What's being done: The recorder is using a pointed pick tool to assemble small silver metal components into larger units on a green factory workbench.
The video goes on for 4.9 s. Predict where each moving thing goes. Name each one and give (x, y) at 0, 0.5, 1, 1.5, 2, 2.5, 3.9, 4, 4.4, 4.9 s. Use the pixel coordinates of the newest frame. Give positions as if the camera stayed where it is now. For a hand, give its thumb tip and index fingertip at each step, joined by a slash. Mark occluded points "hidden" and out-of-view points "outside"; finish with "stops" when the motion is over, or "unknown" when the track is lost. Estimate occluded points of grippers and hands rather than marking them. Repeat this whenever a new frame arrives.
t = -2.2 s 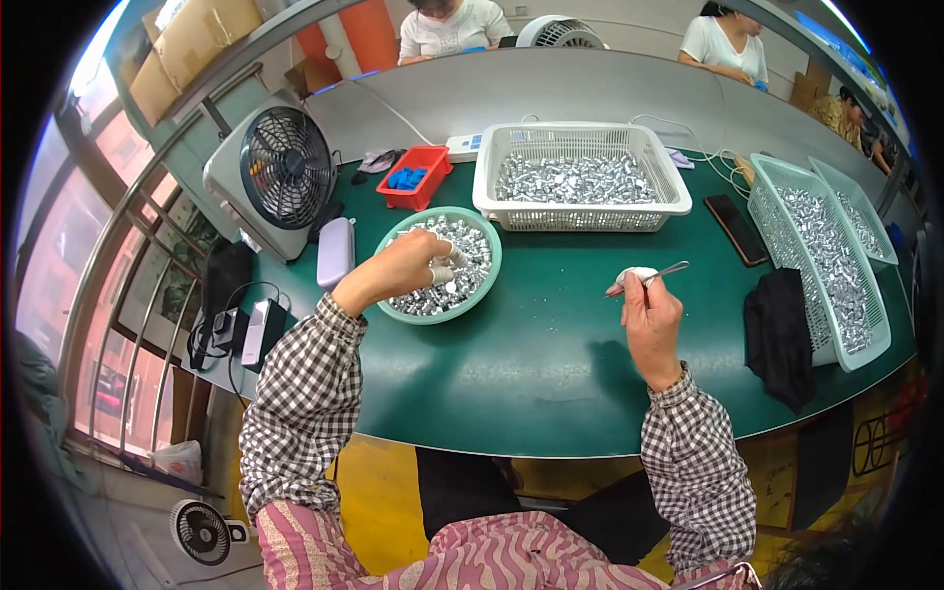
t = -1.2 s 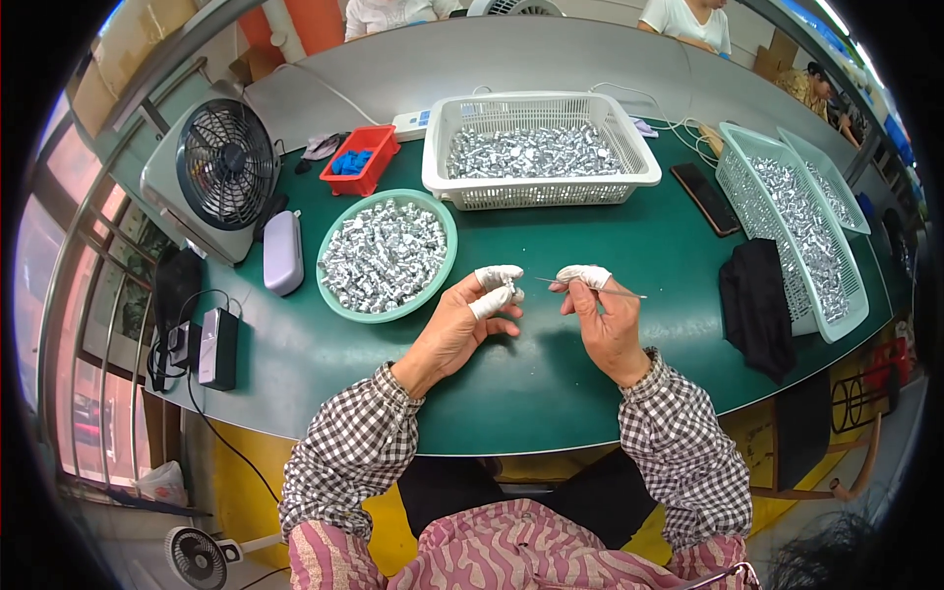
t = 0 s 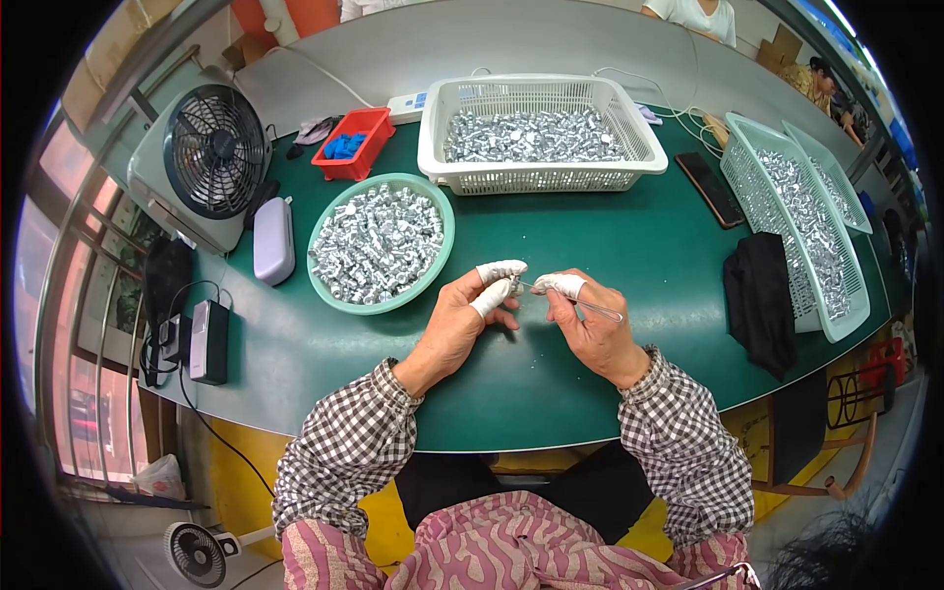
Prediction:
pointed metal pick tool: (577, 302) (558, 309) (550, 324) (571, 297) (544, 324) (551, 326) (545, 322) (549, 326) (558, 325) (558, 318)
left hand: (510, 289)/(519, 273) (503, 283)/(510, 268) (499, 276)/(526, 287) (517, 283)/(539, 298) (505, 280)/(528, 286) (506, 279)/(530, 286) (497, 271)/(525, 270) (509, 279)/(536, 282) (501, 273)/(529, 273) (500, 274)/(531, 273)
right hand: (552, 295)/(544, 286) (547, 302)/(539, 294) (543, 314)/(548, 316) (536, 294)/(537, 312) (535, 317)/(546, 310) (540, 306)/(543, 315) (543, 322)/(546, 316) (544, 321)/(549, 317) (544, 317)/(548, 322) (545, 306)/(534, 316)

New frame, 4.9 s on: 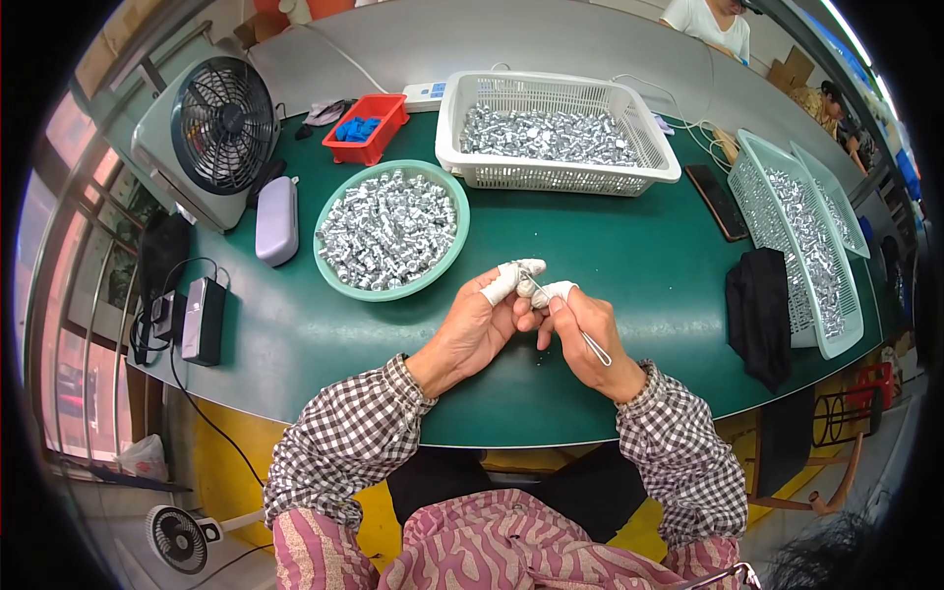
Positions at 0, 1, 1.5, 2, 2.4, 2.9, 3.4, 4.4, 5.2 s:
pointed metal pick tool: (568, 317) (559, 327) (589, 280) (604, 284) (585, 310) (592, 291) (598, 294) (613, 245) (614, 231)
small silver metal component: (524, 274) (523, 273) (534, 280) (517, 275) (518, 280) (536, 288) (539, 286) hidden hidden
left hand: (513, 269)/(543, 271) (514, 271)/(542, 274) (522, 273)/(544, 280) (502, 266)/(526, 267) (508, 270)/(533, 269) (525, 282)/(543, 287) (530, 283)/(544, 285) (521, 285)/(524, 278) (510, 336)/(500, 325)
right hand: (556, 304)/(543, 314) (548, 318)/(566, 332) (570, 274)/(555, 273) (592, 278)/(571, 279) (560, 304)/(554, 296) (559, 300)/(558, 291) (568, 293)/(564, 291) (594, 247)/(582, 261) (596, 235)/(588, 251)

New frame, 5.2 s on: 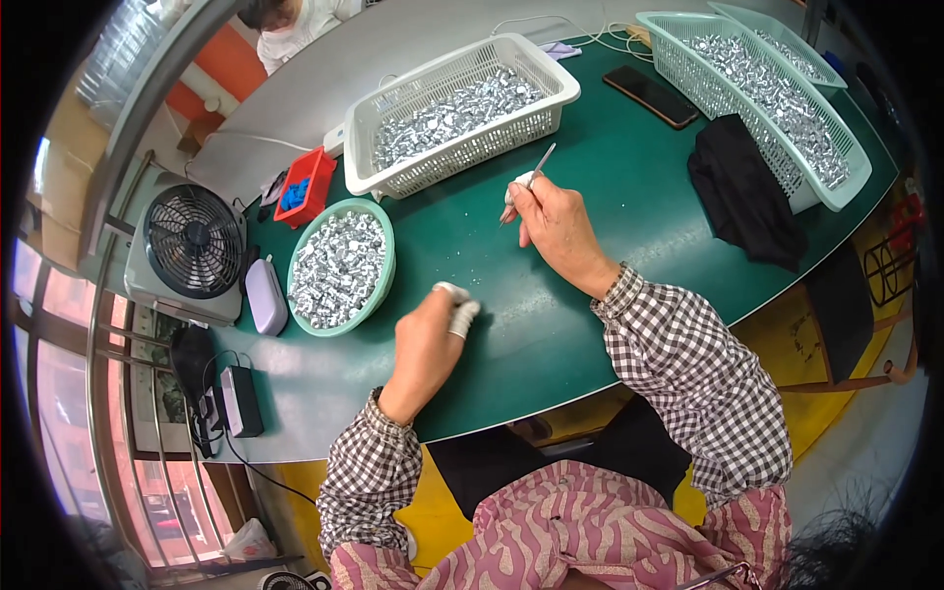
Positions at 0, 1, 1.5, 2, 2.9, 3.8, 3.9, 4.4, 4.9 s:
pointed metal pick tool: (531, 178) (539, 178) (537, 183) (532, 192) (523, 209) (516, 266) (516, 267) (509, 285) (517, 280)
small silver metal component: hidden hidden hidden hidden (430, 265) (466, 271) (466, 272) (461, 270) (450, 270)
left hand: (479, 317)/(467, 310) (396, 146)/(389, 134) (342, 244)/(336, 239) (343, 258)/(345, 249) (419, 266)/(433, 255) (470, 283)/(470, 266) (470, 284)/(471, 265) (466, 284)/(460, 265) (443, 268)/(469, 262)

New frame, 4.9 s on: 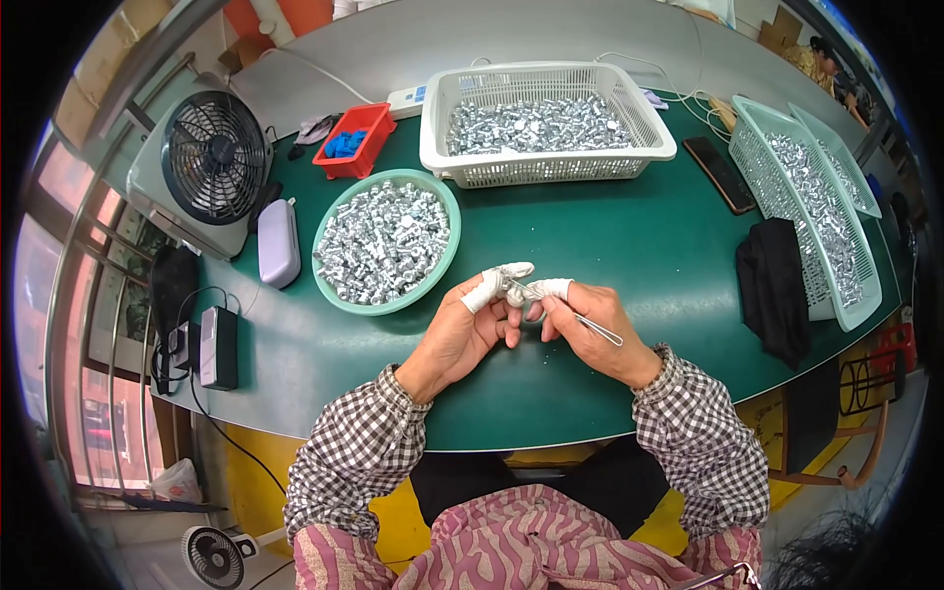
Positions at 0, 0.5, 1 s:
pointed metal pick tool: (572, 313) (542, 324) (550, 323)
right hand: (547, 306)/(541, 309) (535, 320)/(548, 319) (531, 321)/(546, 319)

